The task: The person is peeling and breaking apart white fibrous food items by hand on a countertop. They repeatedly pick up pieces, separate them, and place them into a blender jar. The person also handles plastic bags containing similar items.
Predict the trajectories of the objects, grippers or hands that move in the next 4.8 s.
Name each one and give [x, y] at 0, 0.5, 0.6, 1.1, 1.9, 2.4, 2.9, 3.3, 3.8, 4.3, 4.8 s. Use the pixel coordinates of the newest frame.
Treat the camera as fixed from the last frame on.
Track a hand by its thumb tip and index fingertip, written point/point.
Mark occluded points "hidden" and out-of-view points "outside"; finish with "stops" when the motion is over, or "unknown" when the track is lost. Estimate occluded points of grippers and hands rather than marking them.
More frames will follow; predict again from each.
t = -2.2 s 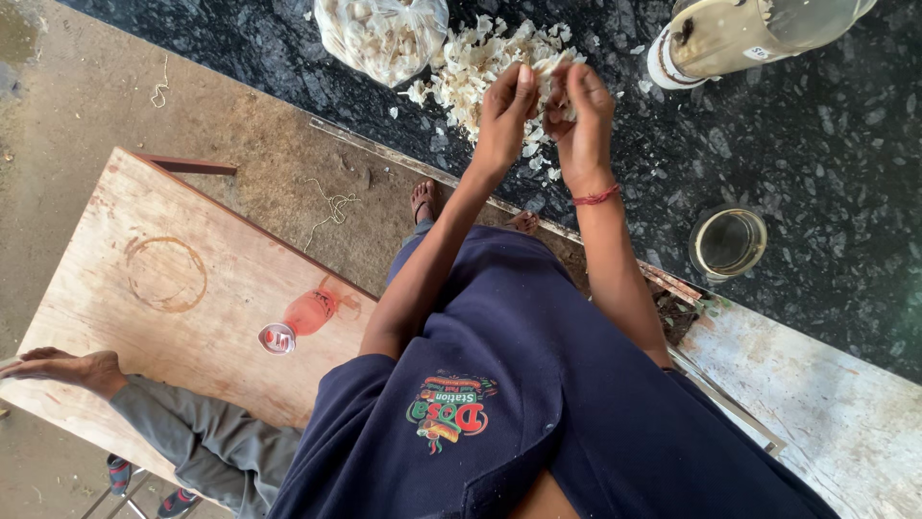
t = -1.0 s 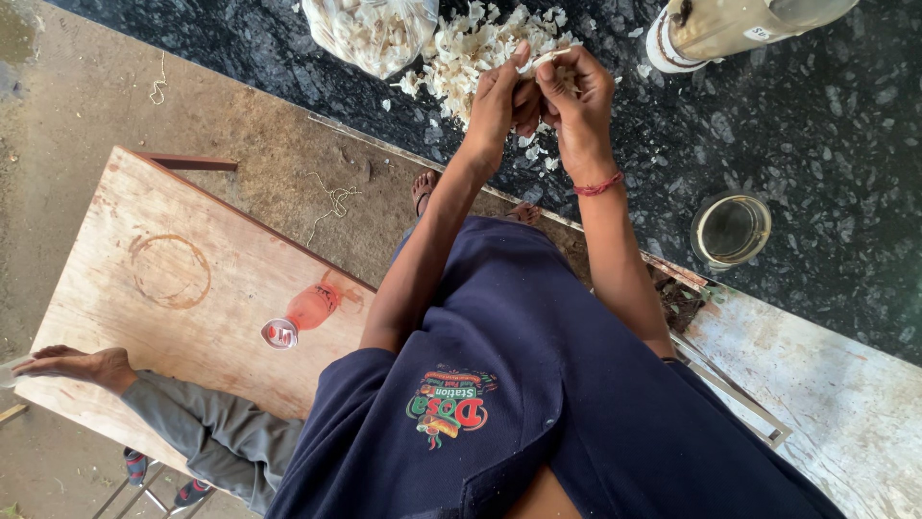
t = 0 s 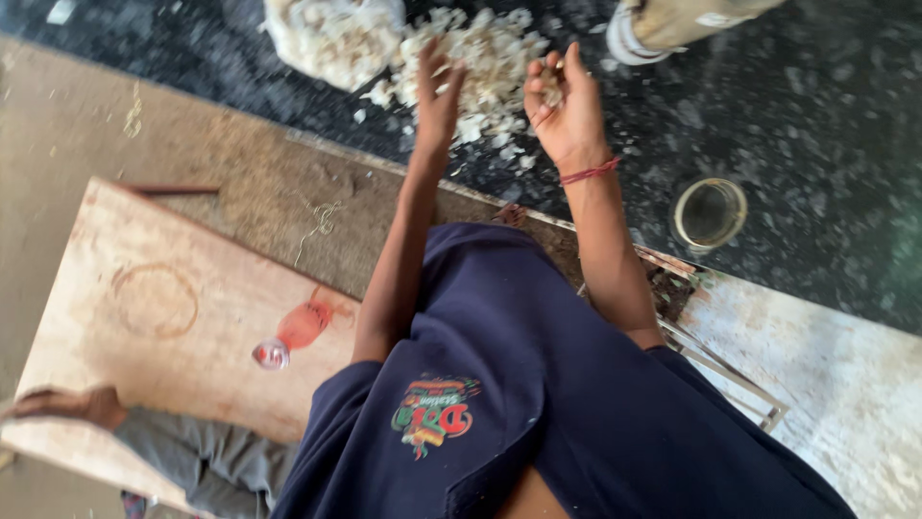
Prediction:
white garlic bulb: hidden hidden hidden hidden hidden hidden hidden [530, 186] [555, 177] [578, 169] [580, 175]
left hand: [459, 64]/[441, 41] [457, 74]/[448, 54] [442, 65]/[429, 47] [314, 37]/[311, 10] [300, 34]/[292, 20] [293, 52]/[295, 27] [346, 104]/[328, 46] [540, 202]/[535, 179] [562, 199]/[568, 185] [564, 172]/[571, 163] [567, 172]/[567, 168]
right hand: [585, 38]/[566, 52] outside outside outside outside outside outside [596, 113]/[609, 87] [581, 175]/[578, 163] [612, 152]/[597, 144] [648, 143]/[635, 145]

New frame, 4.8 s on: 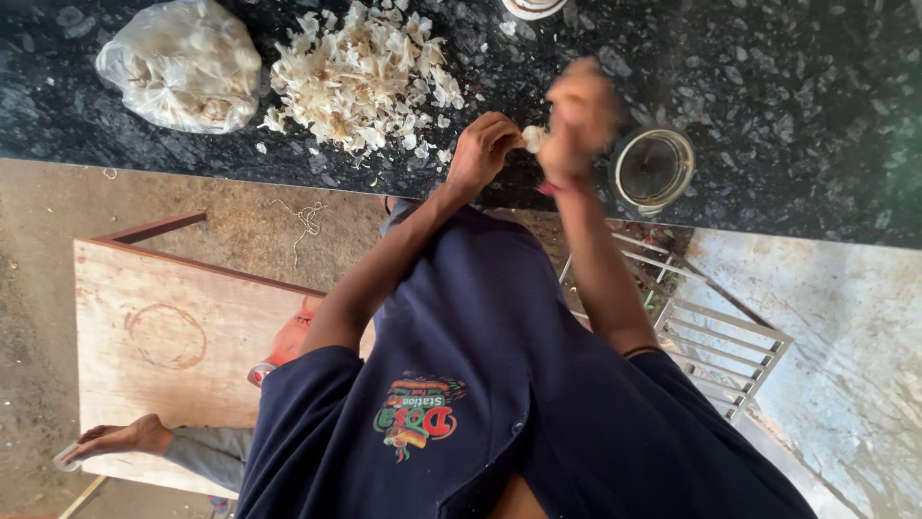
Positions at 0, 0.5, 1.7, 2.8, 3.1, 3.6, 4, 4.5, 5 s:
white garlic bulb: [533, 138] [535, 141] [531, 132] [500, 103] [493, 105] [504, 106] [485, 106] [422, 97] [399, 100]
left hand: [518, 138]/[516, 134] [518, 138]/[516, 137] [515, 133]/[513, 130] [497, 112]/[492, 87] [483, 126]/[488, 86] [499, 113]/[505, 84] [463, 94]/[481, 89] [398, 95]/[413, 95] [397, 101]/[396, 81]
right hand: [568, 105]/[561, 106] [641, 98]/[619, 106] [552, 88]/[545, 82] [526, 96]/[509, 90] [503, 100]/[500, 101] [511, 98]/[498, 94] [484, 99]/[478, 94] [431, 109]/[428, 101] [408, 91]/[403, 95]

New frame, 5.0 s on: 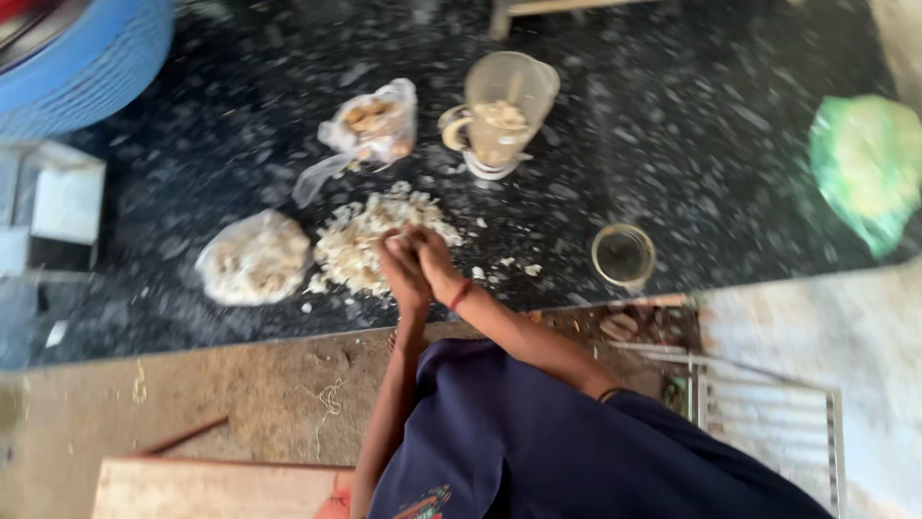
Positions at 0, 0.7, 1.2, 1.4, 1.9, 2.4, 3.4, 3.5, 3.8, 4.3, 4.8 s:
white garlic bulb: [401, 241] [366, 242] [410, 242] [418, 255] hidden hidden [413, 249] [418, 244] [426, 242] [407, 245] [420, 244]
left hand: [400, 238]/[398, 227] [368, 238]/[371, 236] [412, 251]/[401, 228] [411, 252]/[414, 232] [433, 256]/[432, 227] [404, 240]/[406, 243] [410, 250]/[416, 254] [407, 245]/[412, 252] [423, 242]/[425, 241] [402, 244]/[404, 248] [405, 245]/[408, 242]
right hand: [406, 236]/[403, 239] [405, 241]/[402, 226] [409, 243]/[400, 242] [421, 235]/[410, 246] [427, 228]/[422, 236] [409, 241]/[395, 249] [420, 223]/[412, 231] [420, 226]/[411, 239] [436, 213]/[423, 229] [409, 248]/[416, 237] [415, 249]/[416, 236]

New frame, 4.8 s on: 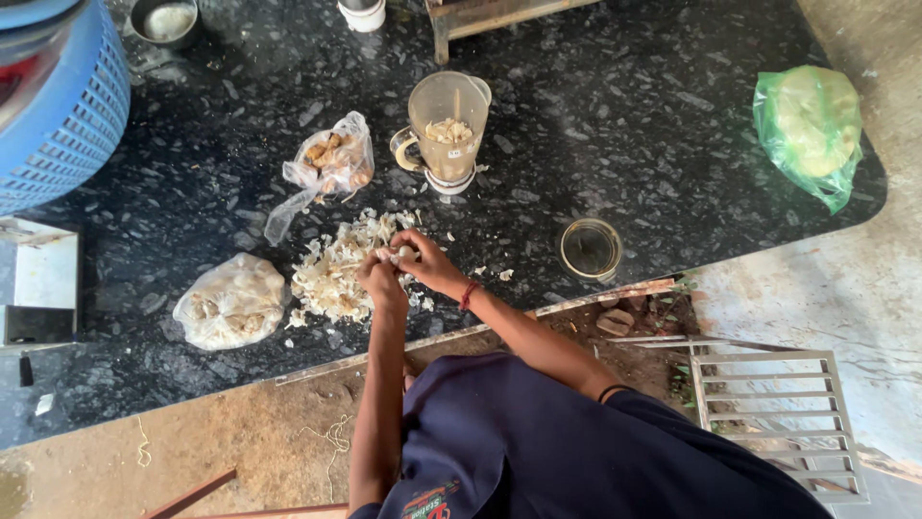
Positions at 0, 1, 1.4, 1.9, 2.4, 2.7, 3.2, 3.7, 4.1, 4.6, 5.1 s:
white garlic bulb: [399, 254] [411, 244] [415, 262] [413, 256] [421, 248] [423, 244] [432, 233] [446, 205] [427, 225] [401, 252] [399, 252]
left hand: [386, 258]/[388, 254] [408, 254]/[401, 240] [400, 264]/[420, 274] [400, 259]/[410, 264] [419, 254]/[412, 235] [416, 247]/[417, 240] [410, 225]/[415, 227] [436, 199]/[433, 195] [423, 229]/[414, 226] [398, 256]/[398, 255] [391, 255]/[400, 259]
right hand: [394, 259]/[393, 246] [411, 244]/[416, 242] [411, 257]/[413, 255] [416, 248]/[421, 250] [419, 245]/[427, 243] [428, 247]/[419, 235] [441, 234]/[438, 224] [454, 204]/[456, 198] [426, 225]/[419, 214] [396, 254]/[401, 242] [398, 254]/[401, 241]

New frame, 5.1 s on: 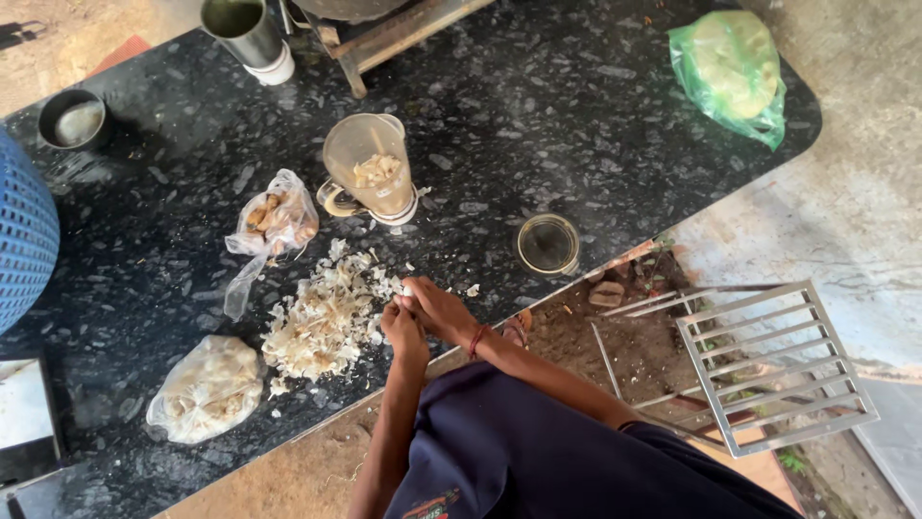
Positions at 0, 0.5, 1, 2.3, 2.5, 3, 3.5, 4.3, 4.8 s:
white garlic bulb: [405, 293] [407, 298] [411, 296] [418, 297] [437, 275] [427, 258] [444, 279] [433, 285] [424, 293]
left hand: [398, 295]/[407, 297] [397, 304]/[401, 303] [404, 313]/[402, 305] [412, 321]/[418, 313] [405, 298]/[405, 296] [408, 278]/[401, 263] [445, 284]/[442, 280] [422, 280]/[418, 276] [412, 291]/[414, 289]
right hand: [405, 298]/[405, 283] [409, 306]/[402, 291] [417, 277]/[412, 297] [410, 283]/[417, 293] [430, 253]/[428, 267] [429, 264]/[425, 248] [453, 271]/[447, 276] [439, 279]/[430, 276] [431, 286]/[432, 286]

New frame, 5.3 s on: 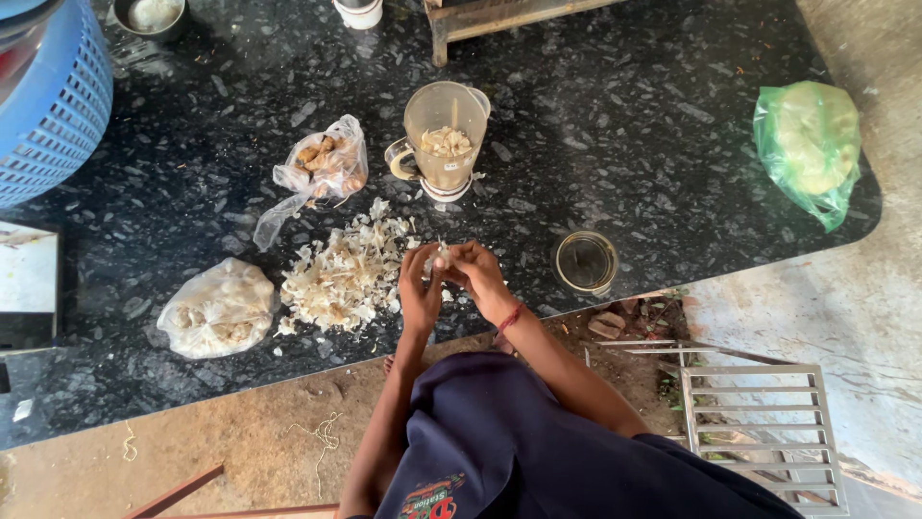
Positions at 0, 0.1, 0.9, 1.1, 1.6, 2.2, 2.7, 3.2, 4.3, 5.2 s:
white garlic bulb: [442, 258] [442, 257] [433, 265] [442, 260] [464, 225] [459, 245] [476, 258] [477, 258] hidden hidden
left hand: [439, 260]/[436, 246] [441, 262]/[436, 246] [421, 268]/[417, 265] [416, 262]/[412, 262] [433, 237]/[430, 217] [460, 247]/[456, 235] [470, 265]/[469, 250] [469, 264]/[466, 255] [485, 279]/[452, 236] [493, 278]/[464, 231]
right hand: [451, 254]/[453, 256] [449, 253]/[452, 251] [423, 280]/[425, 256] [443, 262]/[438, 244] [457, 239]/[462, 211] [460, 252]/[463, 232] [487, 233]/[484, 222] [475, 255]/[480, 253] [451, 236]/[438, 219] [430, 245]/[425, 210]

